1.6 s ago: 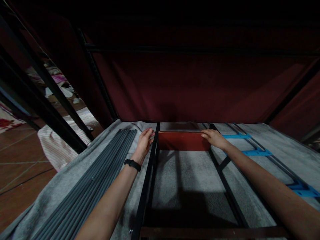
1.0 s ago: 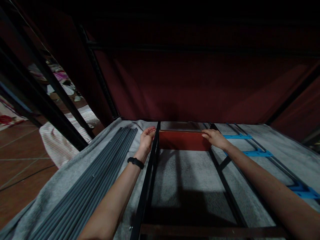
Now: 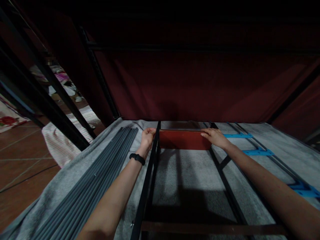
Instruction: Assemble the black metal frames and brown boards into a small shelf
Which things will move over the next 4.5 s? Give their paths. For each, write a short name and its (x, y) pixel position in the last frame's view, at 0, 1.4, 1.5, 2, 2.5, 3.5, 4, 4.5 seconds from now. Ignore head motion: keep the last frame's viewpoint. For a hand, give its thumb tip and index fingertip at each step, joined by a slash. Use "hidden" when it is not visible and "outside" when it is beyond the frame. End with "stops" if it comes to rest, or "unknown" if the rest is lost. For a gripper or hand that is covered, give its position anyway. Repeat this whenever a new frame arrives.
left hand: (158, 129)/(156, 131) (158, 128)/(155, 132) (158, 129)/(156, 131) (159, 129)/(156, 132) (157, 130)/(157, 133) (145, 148)/(148, 146) (149, 148)/(152, 146) (142, 134)/(141, 134)
right hand: (202, 133)/(200, 131) (202, 134)/(200, 132) (203, 134)/(200, 132) (203, 134)/(200, 132) (203, 134)/(201, 132) (202, 134)/(201, 129) (203, 131)/(201, 128) (251, 145)/(240, 140)

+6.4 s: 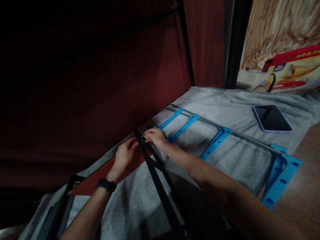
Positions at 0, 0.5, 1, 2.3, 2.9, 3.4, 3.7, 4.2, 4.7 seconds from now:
small shelf with black metal frames and brown boards: (125, 203) (126, 203) (128, 206) (130, 209) stops
right hand: (146, 134)/(145, 134) (145, 135)/(141, 137) (143, 134)/(142, 138) (142, 136)/(143, 140) (139, 132)/(143, 140) (144, 136)/(143, 138) (143, 133)/(144, 140) (142, 134)/(142, 138) (141, 135)/(142, 138)

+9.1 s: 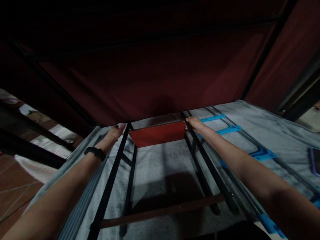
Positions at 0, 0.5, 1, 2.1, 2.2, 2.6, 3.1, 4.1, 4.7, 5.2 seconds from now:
small shelf with black metal frames and brown boards: hidden (161, 166) (147, 150) (122, 206) (125, 205) (136, 204) (129, 212) (141, 200) (145, 203) (152, 200)

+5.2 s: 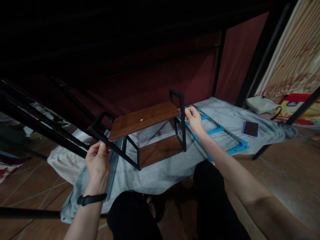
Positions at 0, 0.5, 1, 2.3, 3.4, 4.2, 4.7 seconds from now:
left hand: (106, 143)/(103, 145) (106, 143)/(103, 145) (103, 143)/(103, 142) (104, 143)/(105, 143) (102, 140)/(104, 134) (114, 159)/(117, 155) (137, 172)/(140, 171)
right hand: (186, 109)/(185, 114) (185, 109)/(186, 114) (185, 109)/(186, 114) (185, 110)/(187, 114) (187, 110)/(187, 109) (178, 121)/(181, 113) (180, 121)/(182, 116)

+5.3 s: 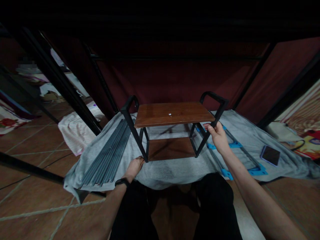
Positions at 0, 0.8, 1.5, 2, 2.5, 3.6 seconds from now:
left hand: (144, 162)/(146, 163) (145, 161)/(145, 162) (146, 145)/(144, 143) (147, 146)/(144, 146) stops
right hand: (208, 126)/(208, 124) (208, 126)/(206, 125) (204, 134)/(204, 124) (209, 145)/(209, 131) (200, 152)/(199, 155) (198, 154)/(199, 155)

